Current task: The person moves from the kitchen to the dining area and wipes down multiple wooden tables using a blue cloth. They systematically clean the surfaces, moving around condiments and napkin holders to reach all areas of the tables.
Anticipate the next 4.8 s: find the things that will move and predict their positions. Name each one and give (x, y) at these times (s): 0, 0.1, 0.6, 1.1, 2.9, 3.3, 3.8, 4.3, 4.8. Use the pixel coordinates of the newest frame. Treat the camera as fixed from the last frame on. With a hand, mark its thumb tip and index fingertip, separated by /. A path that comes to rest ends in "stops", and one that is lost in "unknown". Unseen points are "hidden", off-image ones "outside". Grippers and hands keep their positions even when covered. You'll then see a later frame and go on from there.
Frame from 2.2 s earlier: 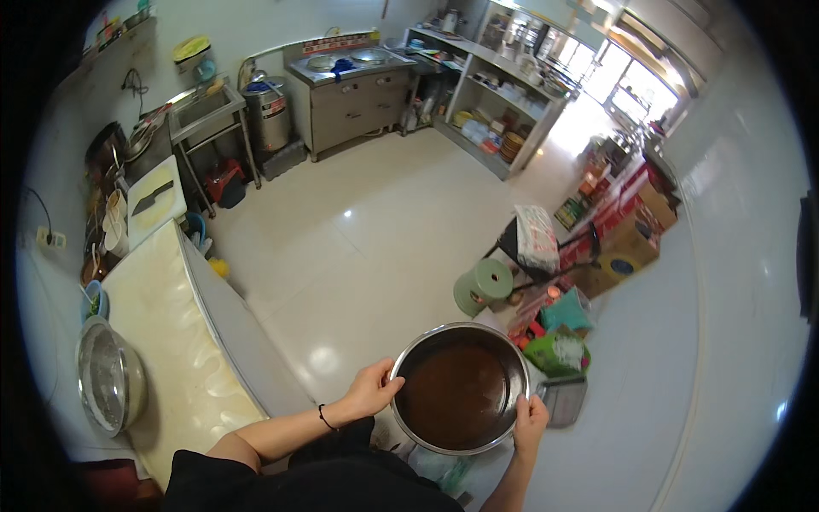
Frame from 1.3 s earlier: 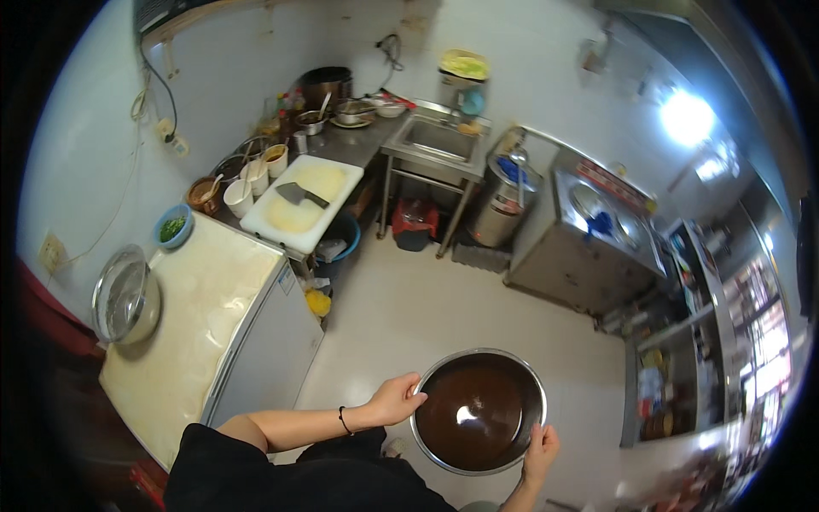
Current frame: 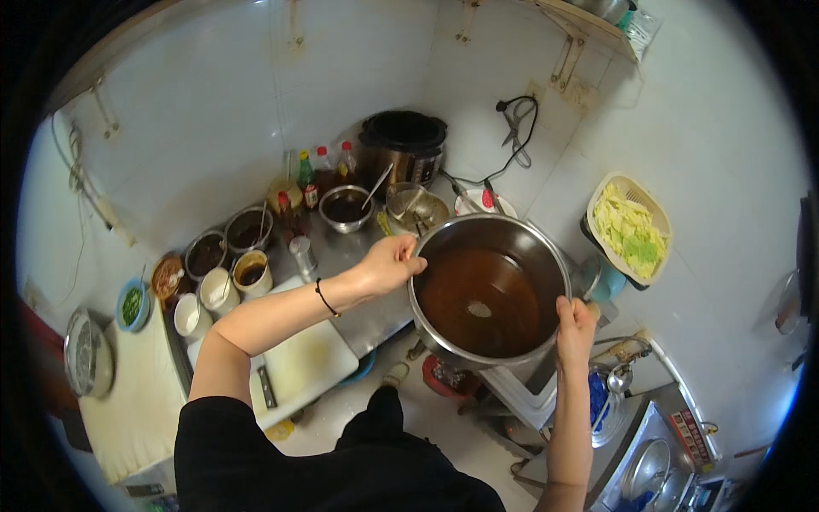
steel inner pot of brown broth: (489, 291) (471, 234) (421, 114) (405, 104) (404, 128) stops
black power plug with cord: (502, 106) (502, 106) (502, 106) (502, 106) (504, 96) (575, 120) (579, 107) stops
left hand: (423, 262)/(402, 262) (414, 210)/(395, 209) (374, 102)/(363, 100) (366, 93)/(361, 94) (364, 142)/(354, 142) (331, 200)/(324, 202) (333, 206)/(326, 206) (316, 221)/(308, 218) (340, 285)/(333, 275)
right hand: (557, 296)/(564, 323) (540, 241)/(550, 267) (471, 113)/(478, 130) (445, 99)/(449, 111) (512, 104)/(517, 99) (571, 123)/(571, 129) (579, 109)/(571, 115) (575, 108)/(572, 120) (532, 236)/(528, 226)

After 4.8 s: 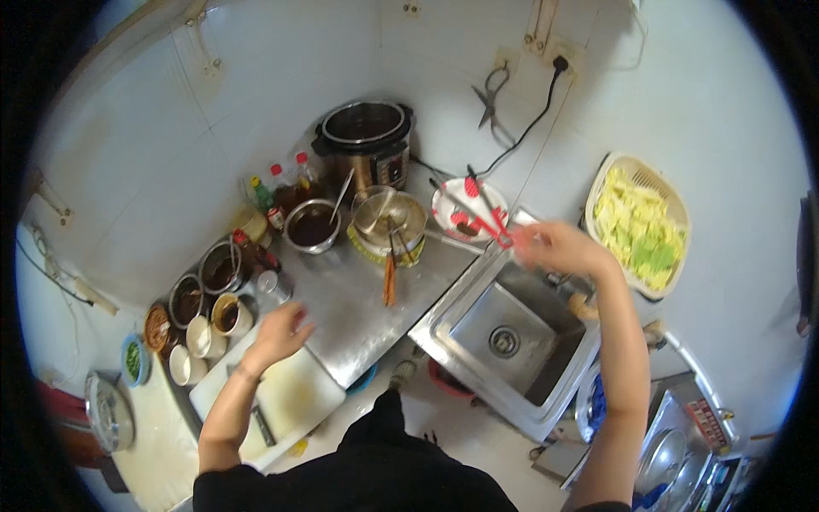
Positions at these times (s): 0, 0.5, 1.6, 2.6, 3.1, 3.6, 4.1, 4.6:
small steel strainer ladle: (407, 224) (406, 226) (446, 144) (375, 111) (410, 134) (410, 134) hidden hidden
left hand: (311, 328)/(302, 317) (413, 258)/(419, 235) (479, 160)/(488, 146) (374, 117)/(378, 97) (520, 363)/(517, 322) (595, 449)/(614, 419) (447, 458)/(460, 440) (392, 432)/(398, 416)
right hand: (520, 255)/(516, 238) (552, 492)/(547, 493) (528, 467)/(525, 467) (497, 478)/(491, 479) outside outside (525, 469)/(522, 468) (549, 420)/(559, 415)

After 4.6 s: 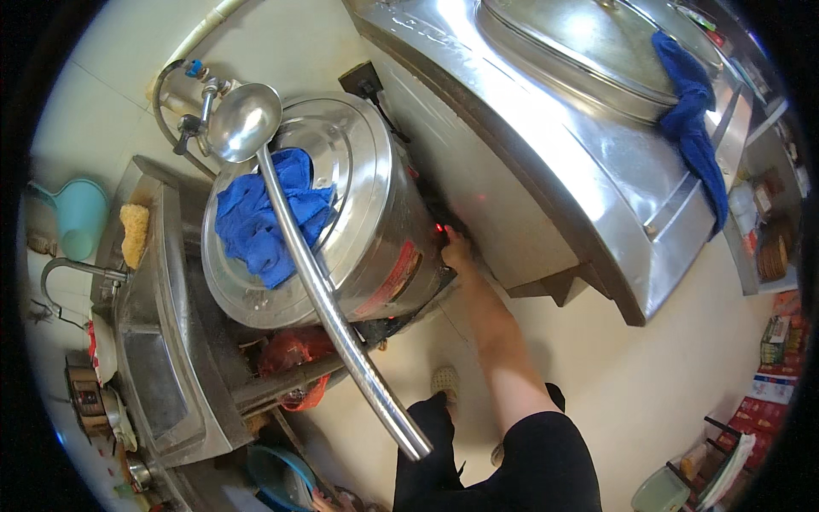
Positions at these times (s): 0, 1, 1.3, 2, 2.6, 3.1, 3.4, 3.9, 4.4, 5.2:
dark blue cloth: (691, 115) (691, 115) (691, 115) (663, 129) (722, 23) outside outside (657, 40) (695, 89) (708, 90)
left hand: (340, 492)/(309, 486) (330, 493)/(330, 490) (325, 488)/(322, 485) (295, 463)/(233, 447) outside (426, 495)/(362, 507) (437, 501)/outside outside (473, 498)/outside (461, 481)/(404, 484)
right hand: (444, 245)/(444, 223) (443, 275)/(447, 264) (453, 319)/(465, 305) (612, 209)/(611, 199) (705, 7)/(699, 12) (618, 26)/(598, 8) (595, 26)/(576, 17) (680, 111)/(661, 78) (702, 105)/(713, 96) (710, 112)/(699, 91)

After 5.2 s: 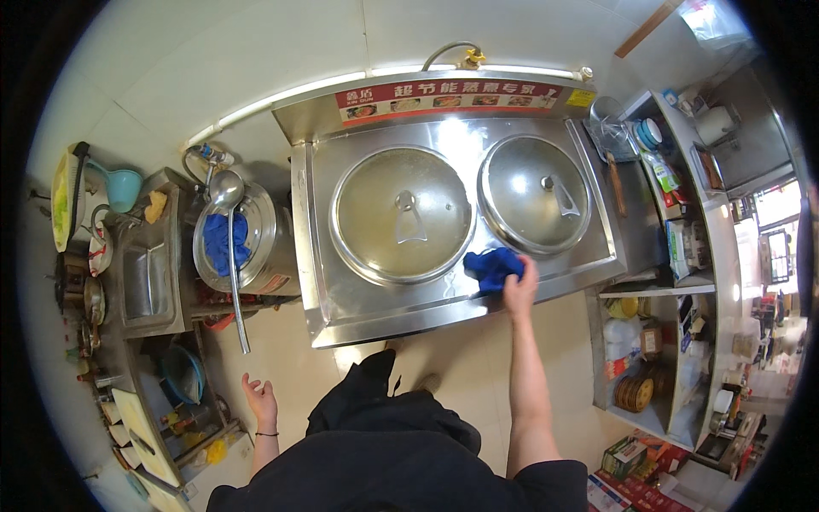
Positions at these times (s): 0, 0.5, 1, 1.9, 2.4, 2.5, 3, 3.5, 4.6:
dark blue cloth: (493, 268) (503, 252) (478, 265) (343, 259) (254, 217) (234, 232) (203, 191) (207, 189) (219, 185)
left hand: (267, 384)/(245, 373) (264, 403)/(245, 395) (236, 434)/(222, 429) (189, 281)/(186, 257) (149, 266)/(169, 264) (143, 276)/(151, 280) (109, 270)/(119, 244) (114, 262)/(119, 257) (153, 254)/(155, 254)
right hand: (515, 276)/(517, 258) (482, 271)/(495, 257) (440, 288)/(450, 276) (226, 284)/(231, 265) (156, 279)/(156, 260) (157, 294)/(152, 278) (81, 280)/(81, 278) (77, 267)/(79, 260) (152, 219)/(149, 220)

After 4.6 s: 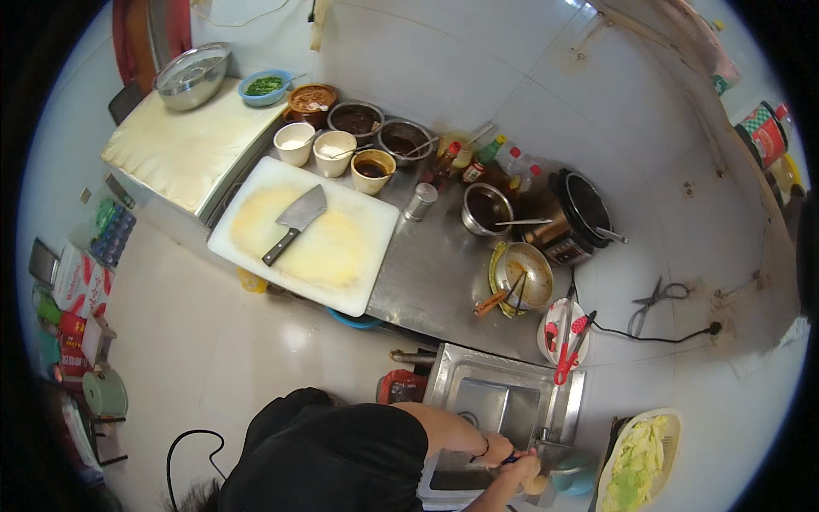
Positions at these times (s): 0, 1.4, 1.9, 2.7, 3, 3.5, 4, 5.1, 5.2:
dark blue cloth: (511, 458) (524, 472) (526, 452) (492, 443) (483, 476) outside outside hidden hidden
left hand: (497, 462)/(496, 456) (544, 492)/(529, 479) (521, 468)/(511, 459) (489, 454)/(487, 440) (475, 432)/(482, 421) outside outside unknown
right hand: (529, 453)/(532, 447) (585, 446)/(587, 426) (555, 428)/(552, 420) (515, 440)/(518, 441) (518, 437)/(514, 434) outside outside unknown

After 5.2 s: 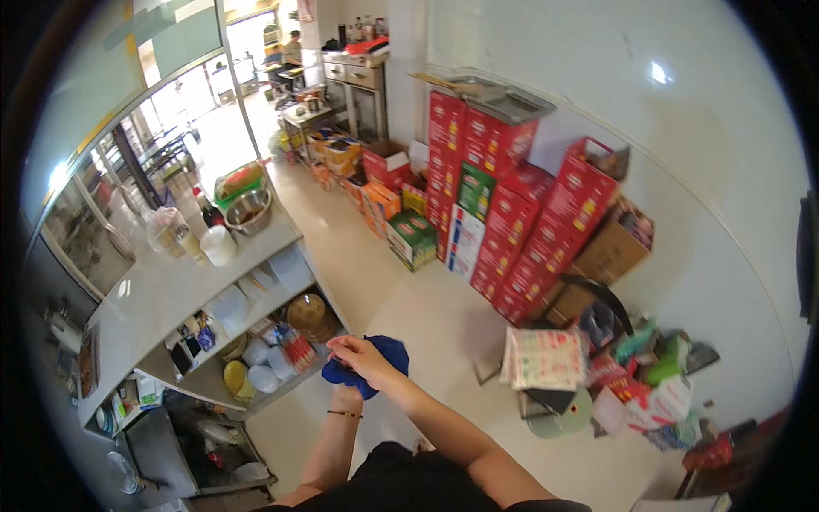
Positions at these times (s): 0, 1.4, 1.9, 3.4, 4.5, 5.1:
dark blue cloth: (369, 362) (299, 145) (277, 132) (221, 120) (198, 123) (181, 143)
left hand: (338, 345)/(351, 336) (311, 127)/(298, 137) (268, 120)/(264, 126) (228, 111)/(223, 111) (193, 124)/(194, 127) (183, 143)/(180, 147)
right hand: (331, 347)/(325, 347) (301, 136)/(299, 134) (275, 131)/(272, 135) (226, 112)/(221, 115) (194, 122)/(191, 124) (191, 139)/(192, 139)

